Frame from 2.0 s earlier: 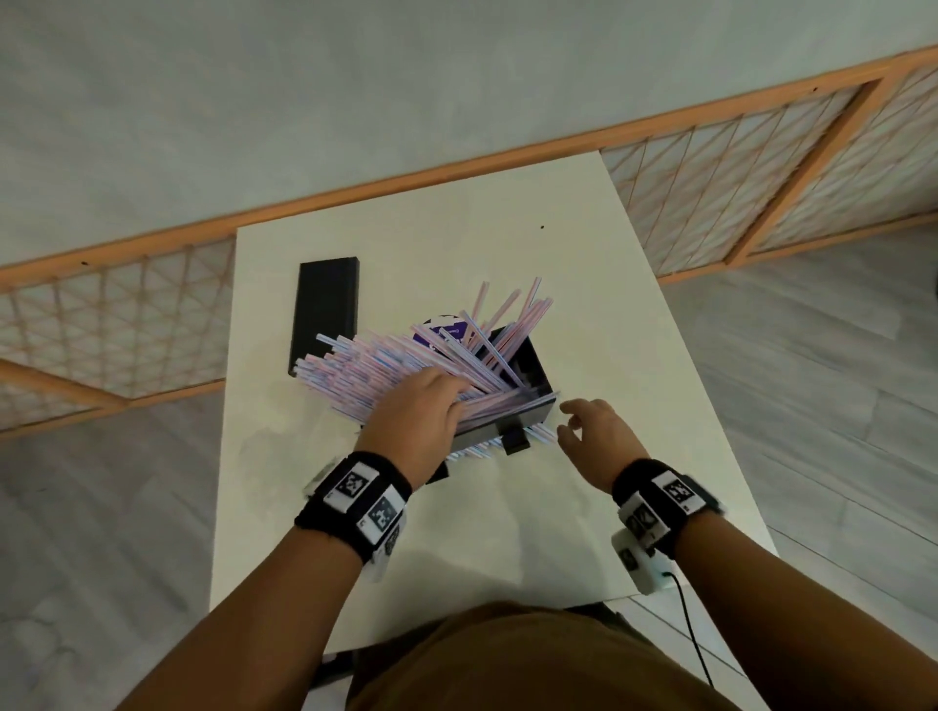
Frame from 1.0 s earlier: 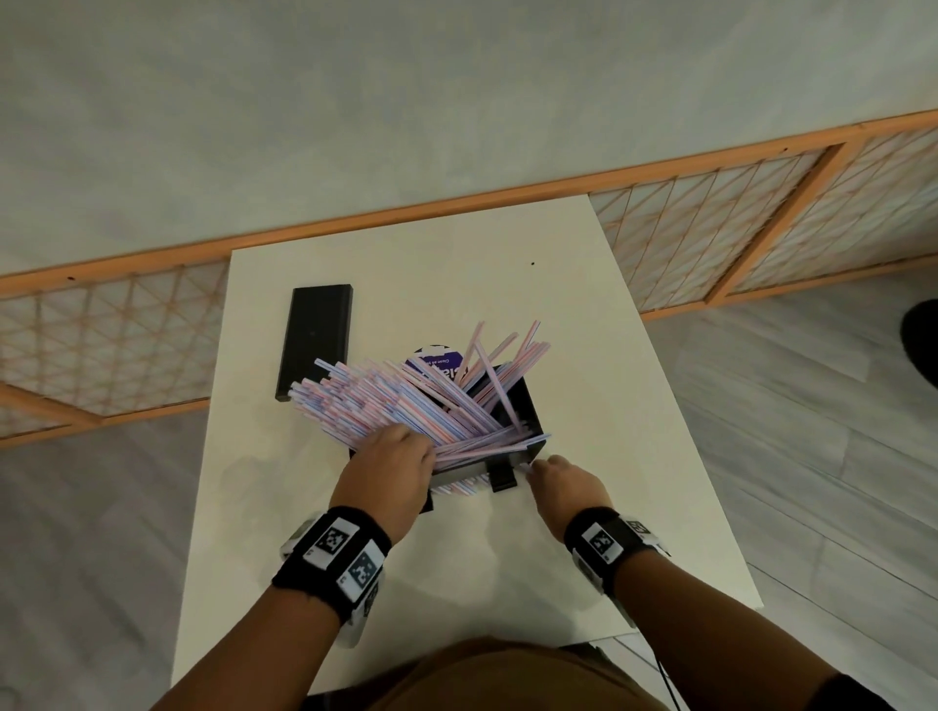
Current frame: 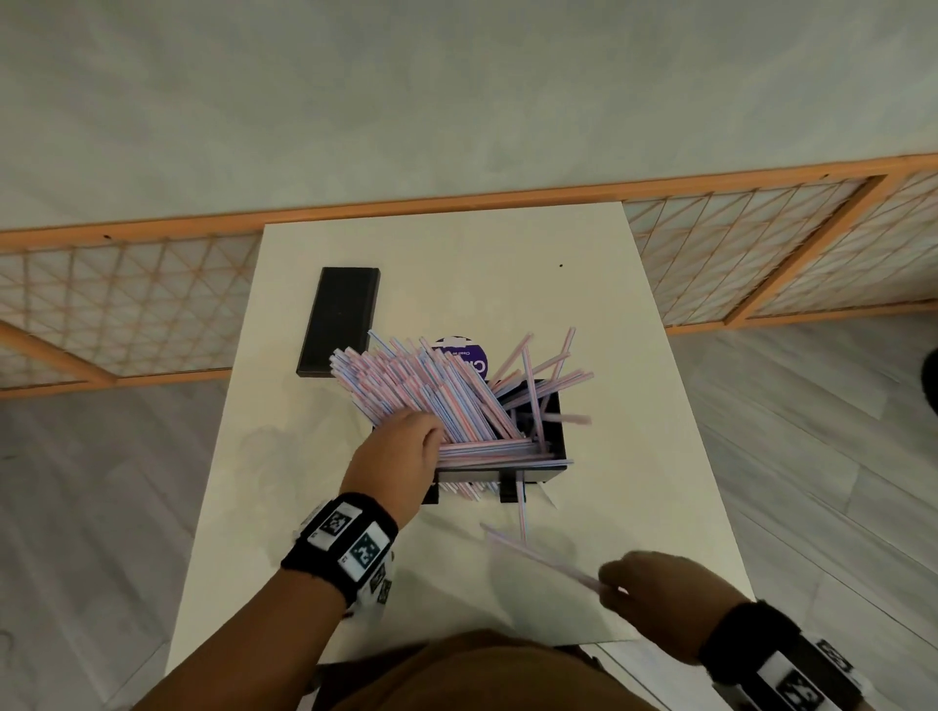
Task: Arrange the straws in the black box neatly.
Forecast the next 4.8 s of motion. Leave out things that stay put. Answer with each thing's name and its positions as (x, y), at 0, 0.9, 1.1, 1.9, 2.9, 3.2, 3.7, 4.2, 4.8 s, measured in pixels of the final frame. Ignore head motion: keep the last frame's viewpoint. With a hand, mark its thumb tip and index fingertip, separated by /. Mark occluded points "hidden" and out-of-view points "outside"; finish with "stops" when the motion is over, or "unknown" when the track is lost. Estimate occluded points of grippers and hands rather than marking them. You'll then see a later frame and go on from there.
bunch of pink and blue striped straws: (434, 402) (428, 408) (431, 407) (427, 406) (426, 407) (414, 403) (398, 397) (407, 396) (406, 401)
single striped straw: (550, 563) (481, 464) hidden hidden hidden hidden hidden hidden hidden
single striped straw: (522, 509) (522, 509) (522, 509) (548, 586) hidden hidden hidden hidden hidden
left hand: (438, 427)/(440, 436) (419, 463)/(415, 456) (418, 463)/(421, 472) (416, 461)/(418, 468) (393, 428)/(389, 391) (396, 434)/(394, 424) (423, 442)/(397, 408) (410, 396)/(411, 427) (379, 391)/(399, 406)
right hand: (599, 588)/(613, 597) (532, 477)/(557, 496) (534, 505)/(566, 514) (604, 619)/(609, 626) (536, 453)/(521, 451) (477, 413)/(481, 419) (428, 414)/(444, 421) (436, 435)/(435, 422) (437, 422)/(435, 416)

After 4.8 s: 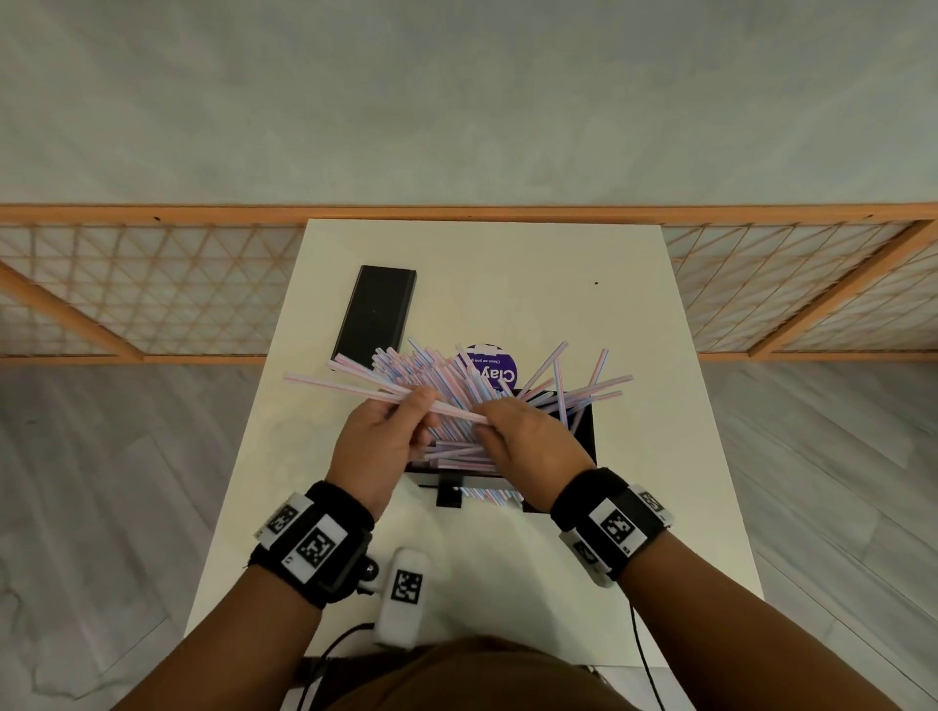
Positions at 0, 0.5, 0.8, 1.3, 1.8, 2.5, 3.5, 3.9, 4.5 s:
left hand: (423, 391)/(440, 408) (450, 420)/(448, 452) (419, 427)/(396, 422) (456, 457)/(446, 469) (467, 447)/(450, 449) (451, 395)/(459, 415) (483, 489)/(501, 476) (431, 482)/(448, 458) (457, 464)/(457, 450)
right hand: (476, 427)/(472, 421) (530, 450)/(540, 441) (509, 449)/(503, 452) (463, 435)/(487, 437) (472, 421)/(481, 429) (480, 428)/(476, 425) (494, 438)/(494, 448) (512, 439)/(501, 435) (471, 455)/(509, 459)

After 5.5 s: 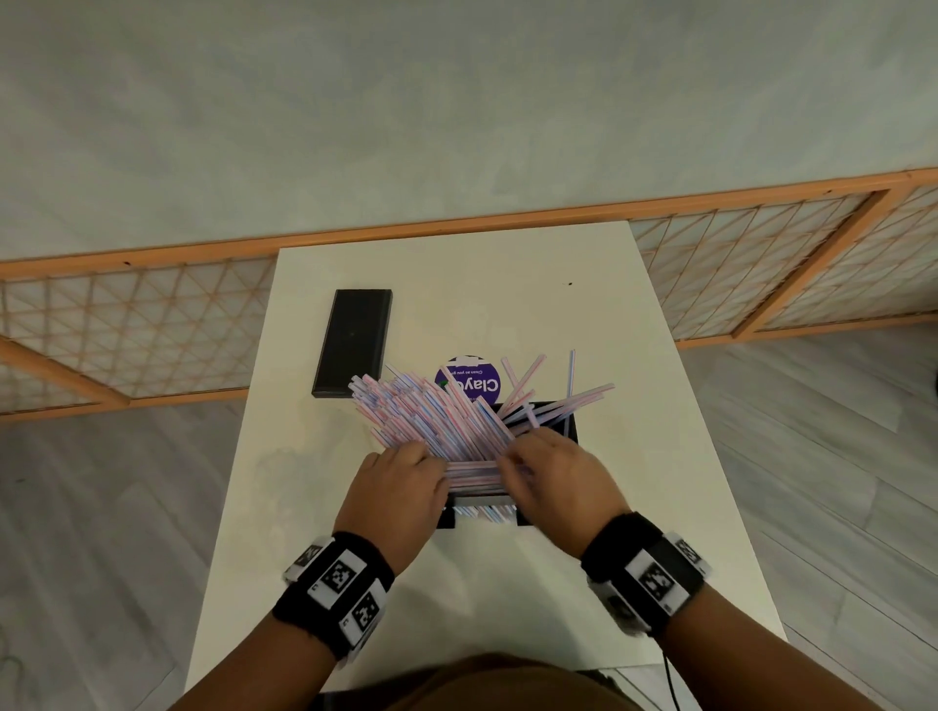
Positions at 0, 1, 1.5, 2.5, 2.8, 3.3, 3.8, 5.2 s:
left hand: (444, 480)/(442, 481) (540, 439)/(540, 446) (454, 422)/(462, 438) (372, 429)/(358, 423) (390, 445)/(388, 445) (401, 428)/(376, 428) (401, 436)/(370, 433) (470, 504)/(463, 472)
right hand: (504, 460)/(515, 470) (505, 421)/(519, 415) (501, 455)/(489, 439) (498, 472)/(482, 449) (479, 477)/(482, 470) (474, 453)/(492, 452) (467, 477)/(474, 451) (488, 483)/(507, 467)

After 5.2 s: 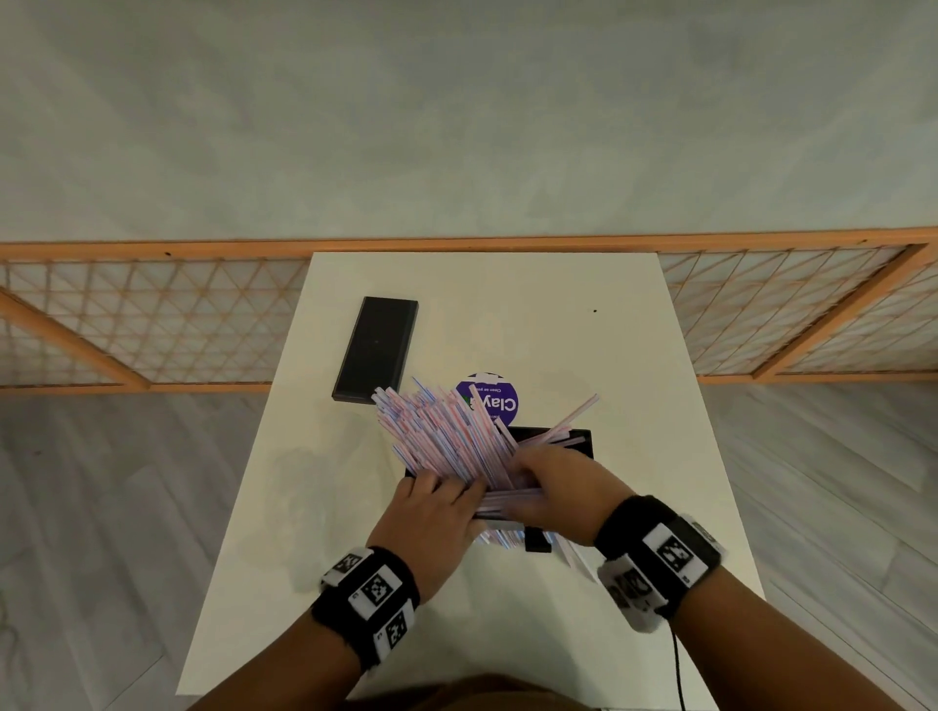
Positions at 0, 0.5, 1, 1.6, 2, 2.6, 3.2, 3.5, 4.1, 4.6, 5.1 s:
few striped straws: hidden hidden hidden hidden hidden hidden hidden (407, 456) (367, 453) (405, 436) (454, 465)
left hand: (483, 523)/(477, 490) (489, 517)/(496, 503) (457, 520)/(485, 499) (468, 500)/(458, 481) (441, 490)/(417, 457) (416, 460)/(397, 457) (413, 441)/(424, 455) (373, 415)/(385, 418) (285, 413)/(301, 409) (338, 399)/(356, 393) (421, 436)/(427, 439)
right hand: (503, 503)/(523, 489) (523, 427)/(516, 447) (546, 406)/(540, 431) (506, 446)/(502, 442) (481, 477)/(477, 445) (472, 478)/(488, 489) (455, 507)/(464, 465) (471, 483)/(473, 465) (460, 496)/(477, 450) (478, 488)/(498, 392) (508, 475)/(506, 464)

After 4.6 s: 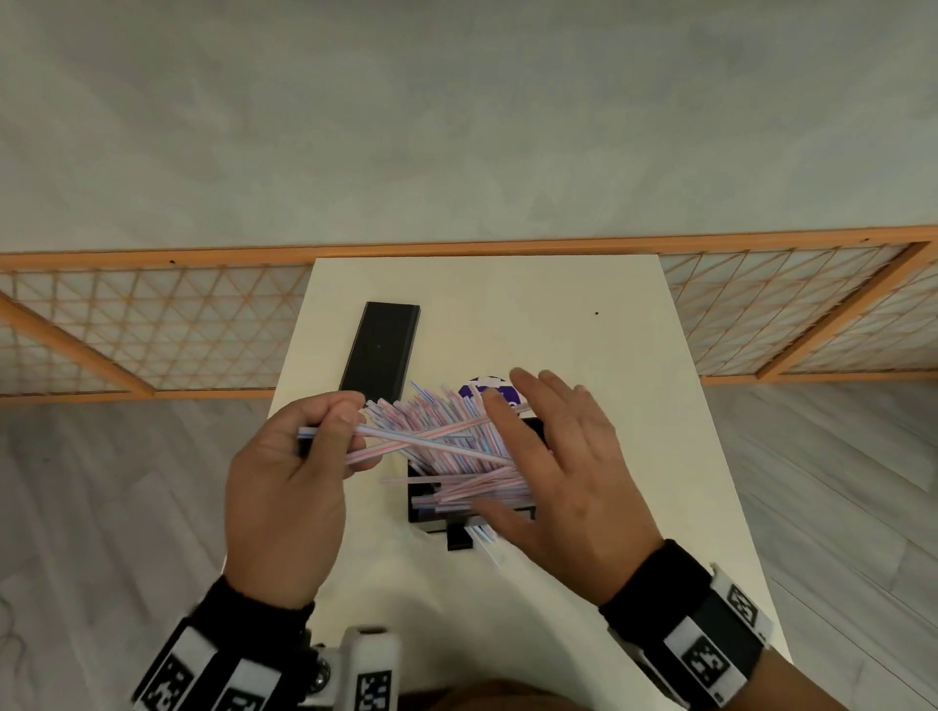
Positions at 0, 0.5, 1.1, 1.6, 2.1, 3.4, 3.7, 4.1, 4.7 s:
few striped straws: (407, 441) (457, 469) hidden hidden hidden hidden hidden hidden hidden
single pink straw: hidden hidden (438, 517) (382, 457) (483, 483) hidden hidden hidden hidden
left hand: (341, 405)/(358, 399) (423, 440)/(430, 444) (392, 477)/(398, 482) (304, 452)/(311, 442) (414, 474)/(420, 469) (473, 510)/(476, 496) (469, 503)/(476, 487) (466, 505)/(464, 487) (471, 529)/(477, 511)
right hand: (480, 492)/(500, 396) (511, 479)/(509, 467) (500, 479)/(502, 484) (490, 490)/(490, 496) (570, 479)/(568, 485) (487, 534)/(508, 503) (493, 527)/(509, 482) (507, 504)/(518, 490) (531, 448)/(530, 449)

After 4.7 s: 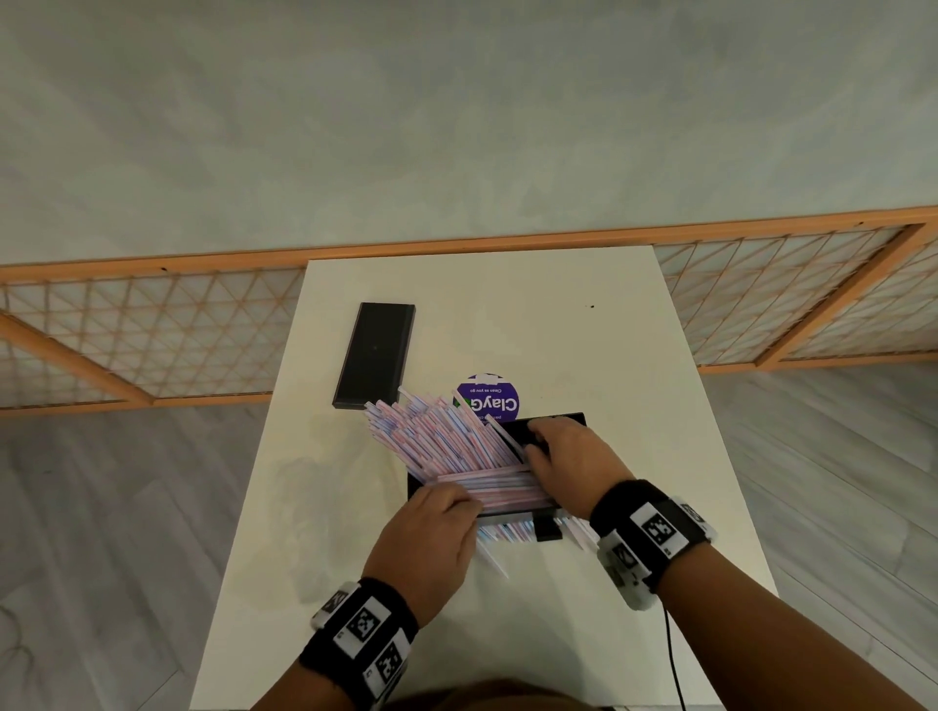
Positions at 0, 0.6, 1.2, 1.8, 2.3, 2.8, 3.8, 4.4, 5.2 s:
left hand: (472, 528)/(478, 510) (473, 506)/(473, 497) (479, 494)/(452, 448) (450, 500)/(451, 504) (432, 484)/(418, 477) (477, 516)/(471, 504) (417, 480)/(424, 468) (400, 477)/(408, 462) (462, 501)/(487, 475)
right hand: (529, 444)/(529, 445) (509, 439)/(533, 462) (502, 442)/(494, 444) (455, 502)/(452, 494) (495, 492)/(495, 471) (479, 466)/(496, 462) (482, 466)/(465, 455) (501, 474)/(491, 473) (549, 447)/(546, 423)

